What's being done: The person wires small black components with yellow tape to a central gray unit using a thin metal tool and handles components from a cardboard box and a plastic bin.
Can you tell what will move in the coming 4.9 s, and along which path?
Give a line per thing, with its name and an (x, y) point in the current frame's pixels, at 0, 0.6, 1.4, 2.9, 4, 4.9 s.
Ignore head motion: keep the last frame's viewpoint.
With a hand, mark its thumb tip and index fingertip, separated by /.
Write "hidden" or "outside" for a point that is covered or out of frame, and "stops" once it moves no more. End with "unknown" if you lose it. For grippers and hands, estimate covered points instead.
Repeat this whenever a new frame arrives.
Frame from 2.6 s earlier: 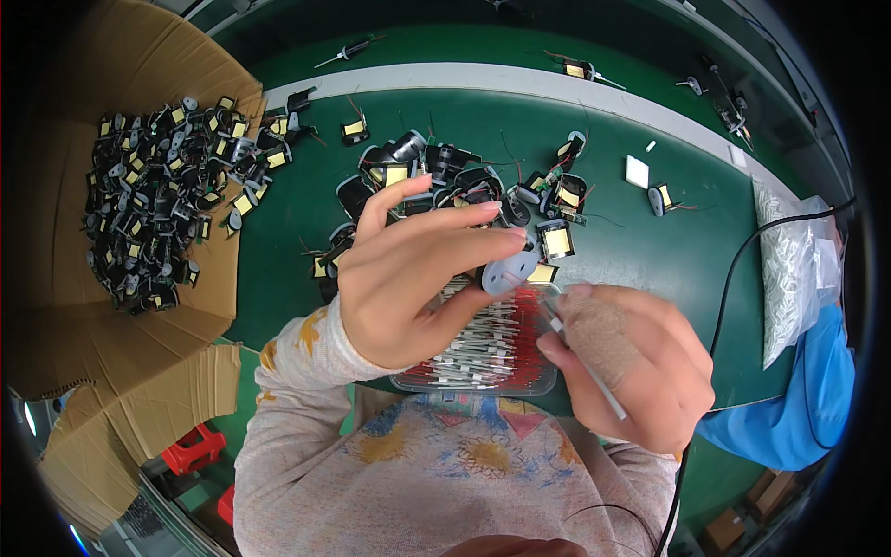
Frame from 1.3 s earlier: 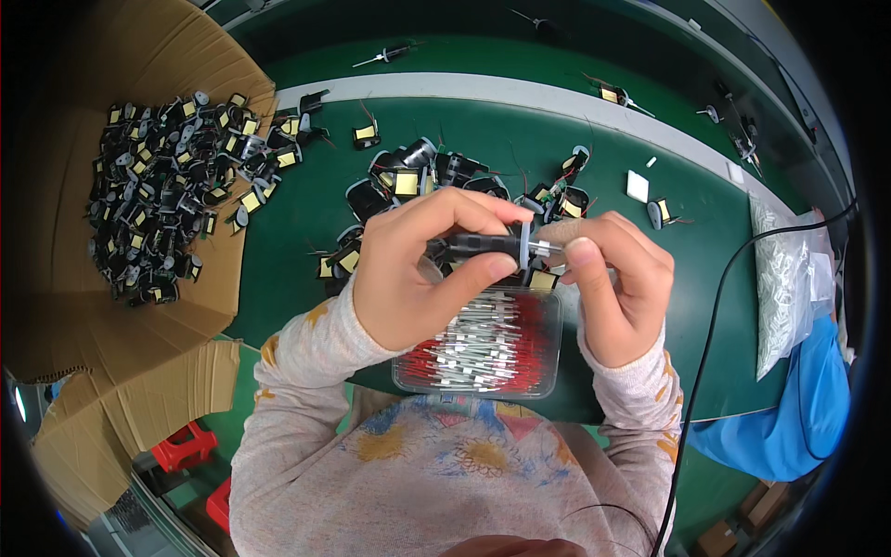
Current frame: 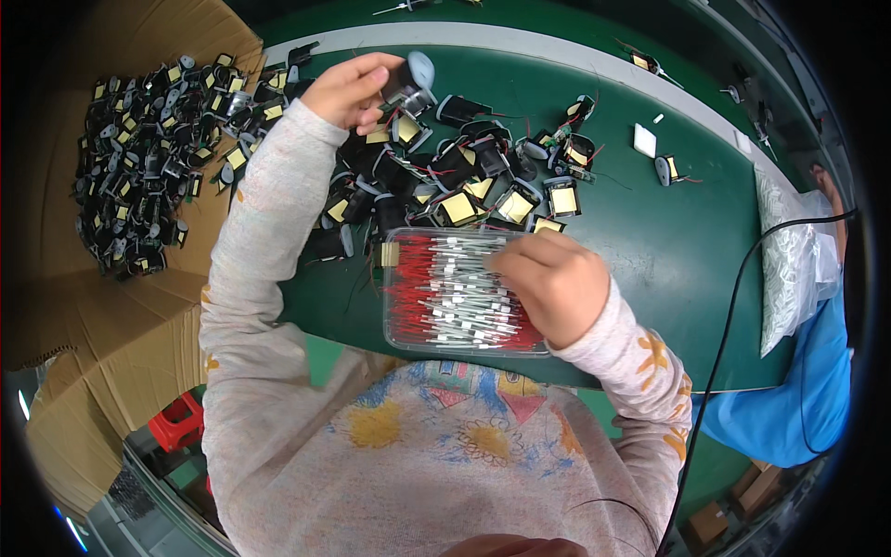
black component with gray cap: (406, 79) (424, 98) (484, 229) (524, 226) (519, 222) (513, 228)
metal rod with red wires: hidden (514, 277) (595, 212) (659, 268) (619, 319) (606, 332)
left hand: (384, 72)/(408, 64) (382, 104)/(389, 96) (499, 269)/(517, 228) (524, 257)/(523, 191) (520, 236)/(521, 193) (504, 245)/(501, 197)
right hand: (517, 285)/(501, 267) (572, 276)/(558, 250) (637, 233)/(644, 192) (603, 271)/(643, 234) (568, 299)/(611, 267) (563, 308)/(610, 275)

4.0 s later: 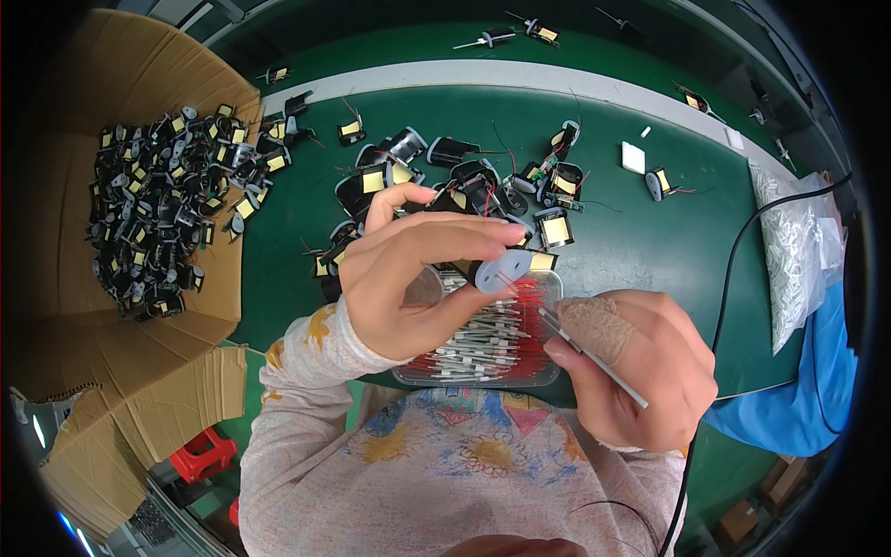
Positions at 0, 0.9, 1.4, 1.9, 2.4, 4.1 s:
black component with gray cap: (497, 270) (495, 278) (495, 295) (481, 288) (472, 271) hidden
metal rod with red wires: (592, 356) (581, 371) (576, 316) (532, 286) (529, 267) hidden
left hand: (502, 281)/(494, 245) (489, 289)/(475, 252) (505, 316)/(492, 268) (504, 312)/(483, 281) (495, 287)/(481, 255) (405, 133)/(413, 80)
right hand: (546, 339)/(577, 311) (543, 346)/(574, 320) (550, 315)/(559, 293) (566, 323)/(556, 275) (547, 280)/(536, 249) (549, 377)/(539, 305)

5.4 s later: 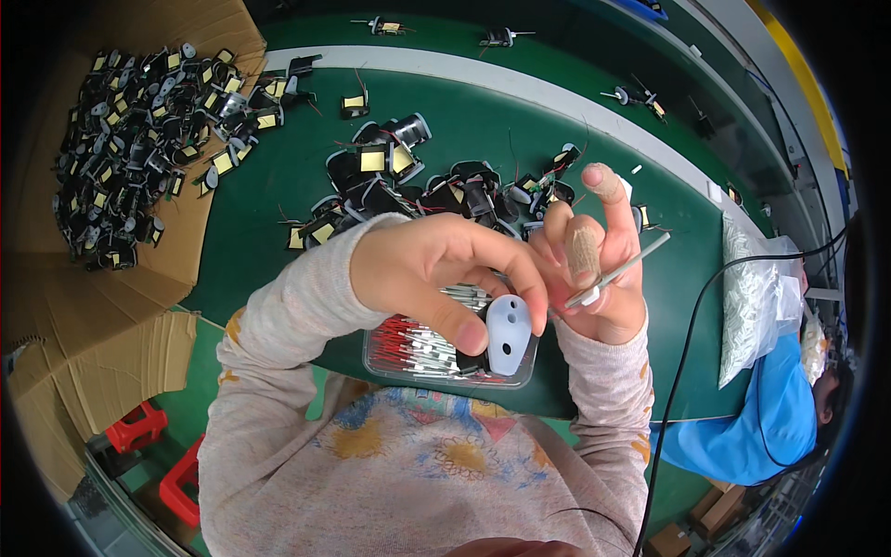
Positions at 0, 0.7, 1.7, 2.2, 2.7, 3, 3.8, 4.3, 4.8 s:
black component with gray cap: (503, 333) (516, 303) (513, 276) (506, 273) (506, 269) (501, 268) (501, 273) (504, 288) (492, 279)
metal rod with red wires: (618, 270) (615, 267) (629, 360) (595, 370) (584, 374) (578, 377) (567, 389) (587, 321) (543, 285)
left hand: (478, 364)/(540, 321) (508, 345)/(534, 284) (505, 294)/(521, 250) (495, 281)/(510, 252) (494, 280)/(511, 248) (491, 287)/(506, 247) (491, 288)/(507, 251) (508, 310)/(528, 268) (504, 307)/(497, 273)
right hand: (582, 306)/(578, 159) (561, 290)/(594, 237) (581, 342)/(623, 325) (569, 339)/(608, 327) (564, 339)/(606, 335) (553, 337)/(603, 336) (547, 348)/(595, 350) (559, 313)/(576, 299) (570, 315)/(568, 270)

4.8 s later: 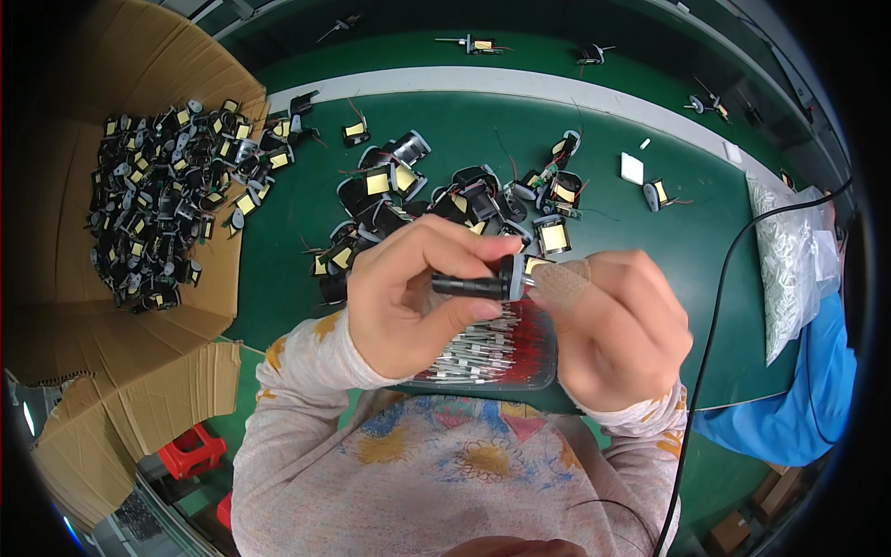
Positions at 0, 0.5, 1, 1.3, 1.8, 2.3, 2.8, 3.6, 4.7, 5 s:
black component with gray cap: (483, 281) (470, 271) (479, 58) (421, 52) stops
black component with gray cap: hidden hidden hidden hidden (497, 175) (456, 144) (488, 126) stops
black component with gray cap: hidden hidden hidden hidden hidden hidden hidden (491, 284) (497, 260) (493, 258)
metal rod with red wires: (532, 281) (523, 273) (534, 46) (477, 49) (404, 62) stops
metal rod with red wires: hidden hidden hidden hidden hidden (565, 222) (577, 190) (573, 219) (600, 337) (581, 354)
left hand: (496, 308)/(482, 275) (490, 300)/(475, 267) (482, 69)/(476, 43) (490, 137)/(473, 110) (493, 190)/(464, 172) (473, 177)/(462, 132) (442, 165)/(450, 147) (484, 338)/(506, 274) (498, 280)/(483, 230) (493, 272)/(479, 229)
right hand: (571, 308)/(550, 263) (536, 297)/(529, 259) (644, 135)/(638, 97) (588, 262)/(583, 238) (521, 315)/(510, 302) (566, 224)/(553, 214) (577, 195)/(572, 181) (550, 235)/(569, 214) (570, 323)/(597, 297) (558, 333)/(576, 316)

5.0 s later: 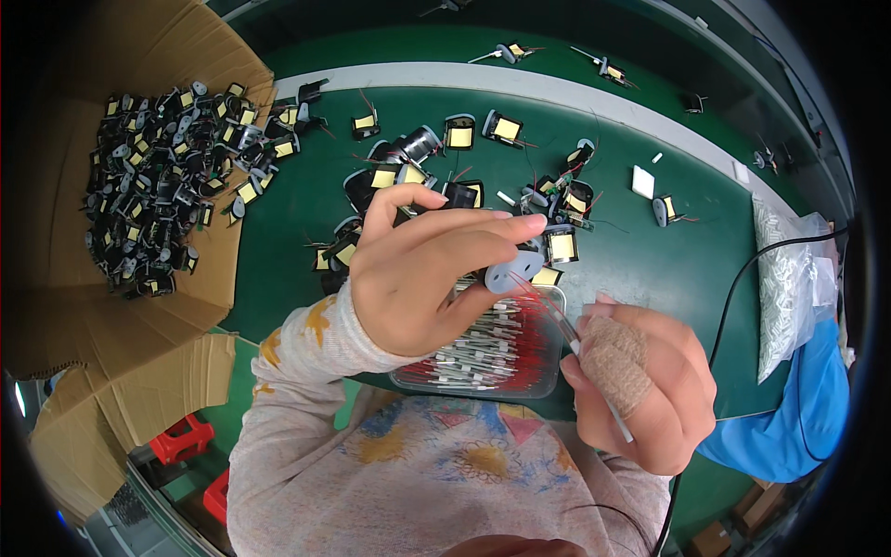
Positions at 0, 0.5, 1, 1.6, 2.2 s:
black component with gray cap: (511, 272) (510, 276) (522, 296) (512, 276) (495, 304)
metal rod with red wires: (596, 377) (584, 374) (546, 307) (556, 287) (545, 314)
left hand: (507, 284)/(502, 244) (505, 286)/(496, 247) (507, 299)/(504, 268) (518, 323)/(501, 254) (511, 337)/(496, 302)
right hand: (572, 353)/(597, 343) (559, 350)/(581, 350) (558, 324)/(567, 307) (581, 327)/(579, 286) (571, 354)/(554, 306)

